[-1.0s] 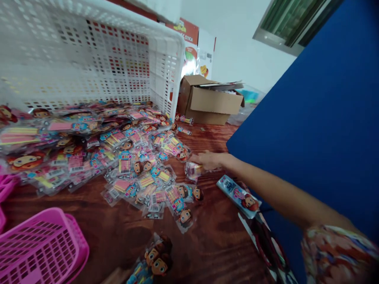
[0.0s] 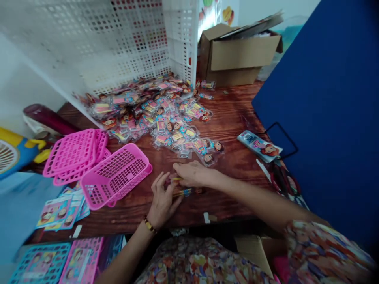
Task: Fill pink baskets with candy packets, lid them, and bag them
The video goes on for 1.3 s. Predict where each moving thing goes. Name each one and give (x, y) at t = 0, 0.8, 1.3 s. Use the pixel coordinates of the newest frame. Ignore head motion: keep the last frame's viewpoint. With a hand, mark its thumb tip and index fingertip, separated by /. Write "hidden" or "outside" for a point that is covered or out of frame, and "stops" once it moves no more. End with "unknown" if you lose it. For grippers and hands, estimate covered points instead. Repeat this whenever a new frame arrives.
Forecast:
stack of candy packets: (187, 191) (184, 193) (177, 193)
left hand: (179, 193)/(177, 181) (186, 202)/(165, 175) (172, 197)/(170, 177)
right hand: (178, 181)/(175, 173) (192, 196)/(183, 179) (180, 188)/(177, 185)

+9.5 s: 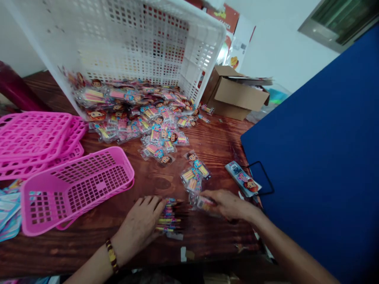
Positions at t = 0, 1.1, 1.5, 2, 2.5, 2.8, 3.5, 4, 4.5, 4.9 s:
pink plastic basket: (78, 189) (78, 189) (78, 189) (78, 189) (78, 189) (78, 189) (78, 189) (78, 189) (86, 183) (114, 194)
stack of candy packets: (169, 217) (169, 218) (170, 217) (169, 217) (166, 222) (163, 224) (162, 221) (160, 217) (166, 211) (119, 187)
cartoon packet of pink candy sticks: (204, 204) (199, 197) stops
cartoon candy packet: (191, 181) (189, 183) (200, 168) (196, 178) (198, 179) (158, 190) (153, 201) hidden hidden hidden
left hand: (157, 226)/(167, 203) (153, 226)/(167, 202) (155, 226)/(167, 203) (156, 225)/(167, 203) (152, 227)/(163, 207) (152, 231)/(161, 208) (154, 229)/(155, 197) (151, 232)/(157, 203) (54, 209)/(10, 193) (66, 205)/(61, 184)
right hand: (206, 209)/(199, 201) (195, 179)/(190, 174) (205, 171)/(198, 166) (199, 182)/(196, 182) (200, 181)/(198, 174) (167, 193)/(163, 182) (155, 201)/(154, 200) (156, 234)/(153, 196) (166, 219)/(167, 189) (115, 197)/(115, 167)

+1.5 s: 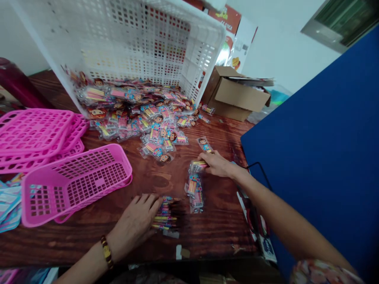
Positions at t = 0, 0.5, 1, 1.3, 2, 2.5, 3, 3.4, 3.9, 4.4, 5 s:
pink plastic basket: (77, 184) (77, 184) (77, 184) (77, 184) (77, 184) (77, 184) (86, 178) (112, 189) (116, 183) (107, 184) (108, 186)
stack of candy packets: (166, 215) (165, 214) (162, 219) (159, 221) (158, 218) (156, 214) (162, 208) (115, 182) (109, 188) (103, 188) (107, 190)
cartoon candy packet: (198, 166) (193, 177) (195, 177) (155, 187) (149, 198) hidden hidden hidden hidden hidden hidden
left hand: (151, 223)/(164, 200) (152, 222)/(164, 200) (148, 223)/(160, 204) (148, 227)/(157, 205) (150, 226)/(152, 193) (147, 228)/(153, 200) (52, 202)/(11, 185) (64, 198)/(60, 178) (61, 197)/(63, 179) (88, 194)/(99, 189) (100, 203)/(111, 189)
right hand: (202, 170)/(196, 165) (196, 180)/(193, 180) (197, 179)/(196, 173) (164, 191)/(160, 180) (152, 197)/(151, 197) (152, 231)/(150, 193) (162, 216)/(164, 186) (111, 192)/(112, 163) (101, 208)/(94, 175) (120, 184)/(108, 176) (132, 166)/(127, 163)

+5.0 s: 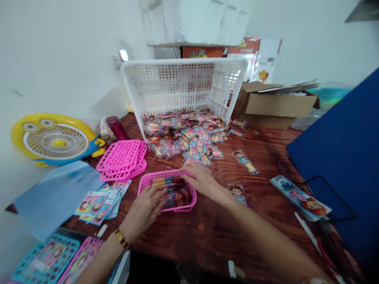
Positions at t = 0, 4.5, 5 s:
pink plastic basket: (168, 191) (145, 174) (145, 174)
stack of candy packets: (169, 192) hidden (138, 173)
right hand: (185, 175)/(180, 173) (197, 130)/(199, 121) (211, 123)/(206, 120)

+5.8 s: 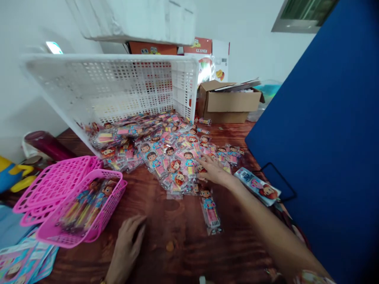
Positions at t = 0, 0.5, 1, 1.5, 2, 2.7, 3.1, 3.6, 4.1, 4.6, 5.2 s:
cartoon packet of yellow candy sticks: (190, 166) (197, 196) (198, 226) (201, 236) (199, 243) (218, 220) (204, 242) (207, 236) (179, 230) (205, 223) (178, 234)
red-haired girl candy packet: hidden hidden (197, 194) (201, 194) (164, 225) (162, 229) (167, 225) (178, 233) (171, 225) hidden hidden
left hand: (144, 227)/(146, 217) (170, 188)/(172, 178) (173, 194)/(173, 184) (191, 203)/(193, 199) (151, 246)/(153, 233) (203, 268)/(206, 263) (156, 225)/(155, 215) (177, 258)/(179, 251) (155, 239)/(159, 233) (186, 201)/(184, 188) (157, 238)/(161, 227)
right hand: (195, 174)/(193, 158) (199, 204)/(201, 191) (195, 240)/(190, 222) (221, 217)/(218, 208) (202, 239)/(196, 234) (218, 222)/(217, 219) (206, 244)/(202, 232) (201, 232)/(203, 223) (182, 235)/(181, 223) (206, 227)/(204, 221) (182, 228)/(177, 221)

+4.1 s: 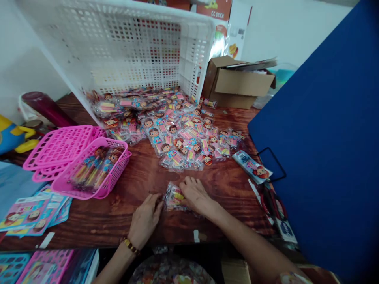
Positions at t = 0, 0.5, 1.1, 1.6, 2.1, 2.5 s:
cartoon packet of yellow candy sticks: (179, 197) (202, 193) (178, 200) (181, 202) (184, 198) (183, 189)
cartoon candy packet: hidden hidden (170, 159) (167, 160) (158, 163) (150, 156)
left hand: (158, 202)/(161, 198) (187, 175)/(186, 163) (160, 201)/(163, 193) (165, 160)/(161, 161) (145, 165)/(145, 168) (166, 178)/(161, 160)
right hand: (182, 201)/(181, 191) (203, 196)/(202, 192) (182, 195)/(177, 190) (188, 204)/(184, 198) (190, 201)/(189, 198) (189, 193)/(188, 189)

